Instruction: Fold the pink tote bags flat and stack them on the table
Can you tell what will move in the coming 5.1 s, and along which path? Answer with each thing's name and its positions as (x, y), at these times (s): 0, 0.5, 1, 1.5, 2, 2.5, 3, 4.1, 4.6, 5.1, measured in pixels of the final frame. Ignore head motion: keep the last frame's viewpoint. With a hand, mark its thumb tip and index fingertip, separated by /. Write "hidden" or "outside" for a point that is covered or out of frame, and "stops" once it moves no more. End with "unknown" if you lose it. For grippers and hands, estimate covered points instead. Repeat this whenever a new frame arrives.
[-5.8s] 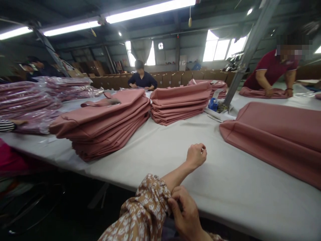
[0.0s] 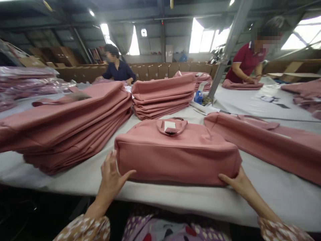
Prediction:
pink tote bag: (177, 151) (167, 150) (169, 148) (172, 156) (169, 155) (156, 156) (155, 152) (175, 161) (169, 161) (181, 159)
left hand: (134, 168)/(115, 151) (148, 163)/(154, 145) (144, 153)/(144, 157) (139, 176)/(142, 179) (177, 168)/(185, 168) (176, 193)/(195, 188) (183, 190)/(193, 184) (90, 172)/(96, 168) (121, 159)/(121, 152) (122, 166)/(112, 150)
right hand: (220, 173)/(234, 161) (217, 169)/(216, 141) (226, 161)/(217, 158) (233, 194)/(221, 187) (215, 203)/(206, 194) (192, 205)/(186, 184) unknown

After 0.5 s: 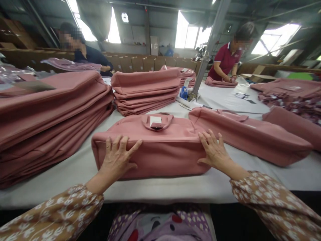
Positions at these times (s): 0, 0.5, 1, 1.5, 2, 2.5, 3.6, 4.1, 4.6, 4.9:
pink tote bag: (153, 145) (155, 143) (159, 150) (155, 150) (141, 152) (140, 148) (161, 156) (155, 156) (168, 152) (158, 152)
left hand: (134, 160)/(139, 141) (128, 150)/(128, 154) (124, 175)/(127, 177) (163, 162)/(171, 160) (163, 185)/(181, 178) (169, 181)/(179, 174) (58, 178)/(68, 172) (100, 159)/(101, 151) (102, 166)/(89, 150) (121, 156)/(124, 144)
right hand: (200, 159)/(199, 133) (207, 151)/(200, 148) (213, 179)/(203, 174) (198, 188)/(190, 182) (177, 194)/(173, 175) unknown

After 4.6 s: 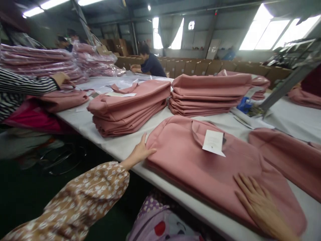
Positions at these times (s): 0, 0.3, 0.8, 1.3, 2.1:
pink tote bag: (216, 167) (204, 162) (194, 154) (200, 163) (203, 159)
left hand: (156, 151)/(149, 134) (172, 149)/(175, 139) (167, 152)/(169, 143) (162, 149)/(165, 139) (188, 169)/(194, 155)
right hand: (239, 196)/(232, 183) (237, 190)/(234, 176) (255, 193)/(242, 180) (242, 199)/(240, 179) (228, 165)/(224, 147)

